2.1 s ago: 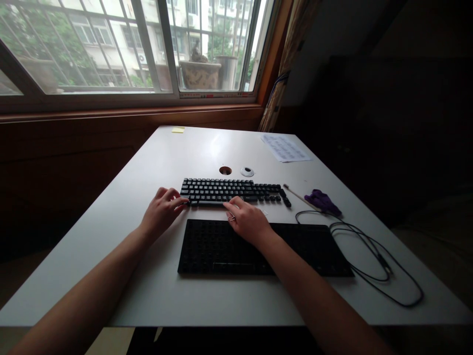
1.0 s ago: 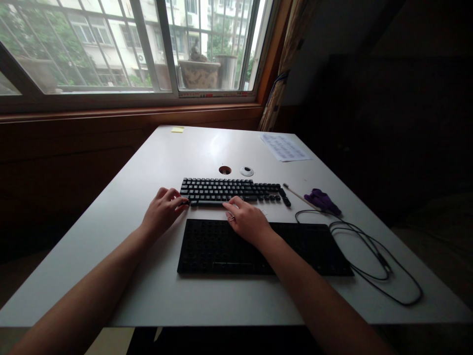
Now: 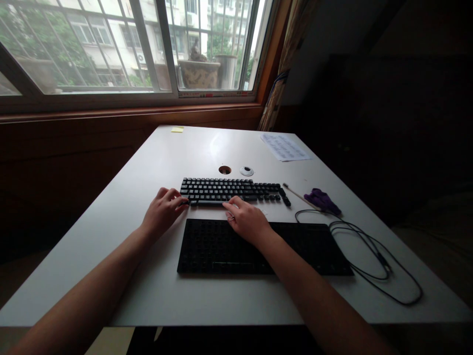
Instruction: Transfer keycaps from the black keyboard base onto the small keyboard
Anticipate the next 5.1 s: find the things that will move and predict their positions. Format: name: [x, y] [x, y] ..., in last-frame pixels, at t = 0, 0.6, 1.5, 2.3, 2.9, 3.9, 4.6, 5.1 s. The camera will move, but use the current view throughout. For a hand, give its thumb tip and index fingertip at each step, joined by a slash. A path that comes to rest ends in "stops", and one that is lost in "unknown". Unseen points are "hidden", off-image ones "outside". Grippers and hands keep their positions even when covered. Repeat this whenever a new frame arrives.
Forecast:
left hand: [186, 206]/[187, 202] [191, 206]/[194, 202] [189, 206]/[194, 202] [193, 208]/[197, 202] [198, 213]/[202, 203] [197, 212]/[203, 202] [196, 210]/[201, 200] [177, 204]/[179, 202]

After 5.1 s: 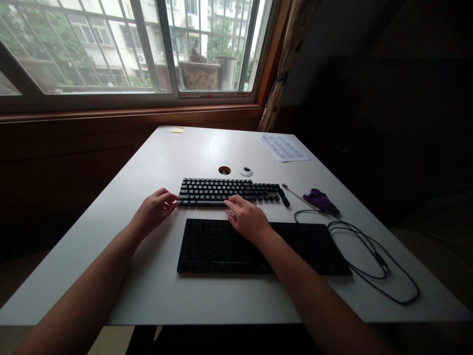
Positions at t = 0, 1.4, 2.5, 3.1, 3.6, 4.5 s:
left hand: [177, 204]/[179, 202] [181, 206]/[182, 200] [184, 205]/[185, 201] [189, 205]/[188, 201] [190, 205]/[192, 203] [192, 206]/[192, 200]

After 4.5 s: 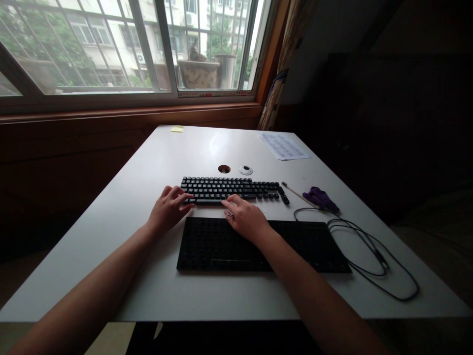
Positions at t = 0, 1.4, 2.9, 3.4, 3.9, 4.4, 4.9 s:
wire keycap puller: [230, 215] [286, 262] [263, 232] [253, 228] [259, 231] [273, 249] [264, 234]
small black keycap: hidden [276, 271] [249, 231] [241, 226] [237, 222] [245, 236] [241, 227]
small black keycap: [191, 201] [200, 205] stops
left hand: [192, 205]/[192, 199] [203, 229]/[208, 228] [250, 238]/[247, 230] [243, 232]/[238, 222] [236, 225]/[232, 222] [243, 238]/[236, 231] [237, 226]/[234, 229]
right hand: [227, 212]/[223, 203] [291, 245]/[292, 263] [273, 223]/[269, 232] [262, 225]/[262, 235] [269, 229]/[267, 238] [255, 243]/[249, 231] [250, 231]/[246, 224]

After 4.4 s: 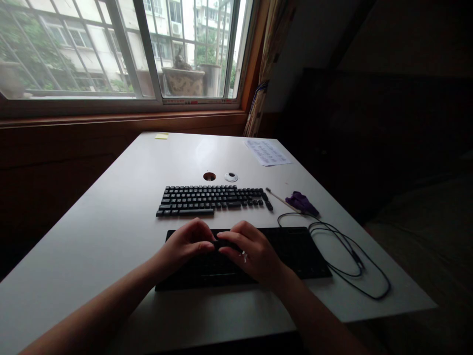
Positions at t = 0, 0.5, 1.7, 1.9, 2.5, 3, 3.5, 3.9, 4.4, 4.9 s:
wire keycap puller: [242, 255] [236, 240] [233, 222] [231, 224] [229, 223] stops
small black keycap: [217, 244] [214, 234] [221, 217] [220, 217] [219, 212] stops
left hand: [213, 246]/[209, 239] [209, 233]/[208, 236] [215, 248]/[216, 248] [215, 248]/[216, 248] [215, 248]/[217, 249] [215, 247]/[216, 248] [214, 247]/[216, 248] [210, 239]/[215, 238] [215, 241]/[216, 223] [213, 239]/[215, 224]
right hand: [226, 250]/[219, 238] [223, 238]/[220, 231] [228, 218]/[224, 217] [226, 221]/[222, 218] [225, 218]/[219, 212] stops

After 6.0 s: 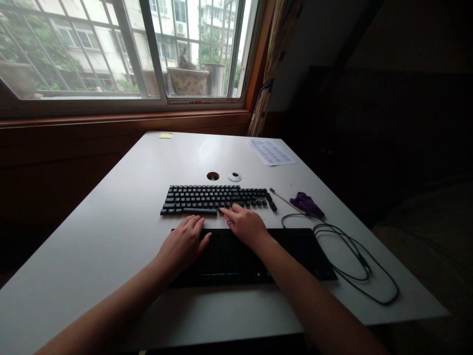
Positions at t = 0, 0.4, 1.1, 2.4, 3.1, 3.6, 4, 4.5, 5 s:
wire keycap puller: [230, 222] [230, 222] [230, 222] [230, 222] [249, 209] [276, 260] [271, 269] [264, 261] [258, 252]
small black keycap: hidden hidden hidden hidden [259, 274] [259, 274] [259, 274] [259, 274] [249, 259]
left hand: [209, 234]/[208, 221] [213, 235]/[215, 224] [215, 236]/[219, 224] [215, 237]/[219, 223] [215, 238]/[217, 224] [214, 237]/[217, 225] [214, 237]/[217, 225] [214, 237]/[217, 225] [223, 246]/[225, 237]
right hand: [226, 217]/[221, 209] [226, 218]/[222, 209] [226, 217]/[222, 209] [226, 218]/[221, 209] [243, 203]/[237, 197] [278, 245]/[275, 261] [257, 261]/[272, 280] [266, 245]/[268, 260] [267, 238]/[264, 250]

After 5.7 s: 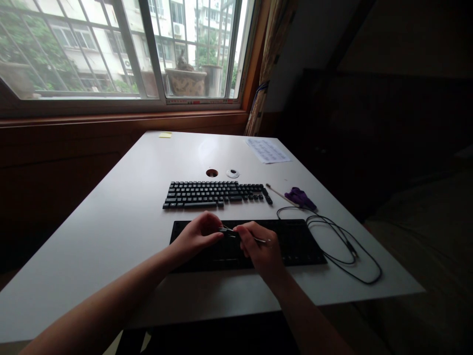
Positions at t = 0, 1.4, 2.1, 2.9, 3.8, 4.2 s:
wire keycap puller: [238, 234] [243, 240] [239, 214] [243, 218] [238, 214] [237, 215]
small black keycap: [223, 229] [220, 228] [232, 213] [232, 211] [228, 203] [227, 204]
left hand: [224, 235]/[220, 227] [218, 228]/[217, 228] [214, 228]/[216, 227] stops
right hand: [240, 231]/[237, 238] [226, 234]/[221, 225] [236, 213]/[233, 212] [241, 217]/[233, 211] [236, 211]/[229, 204] [234, 211]/[229, 204]

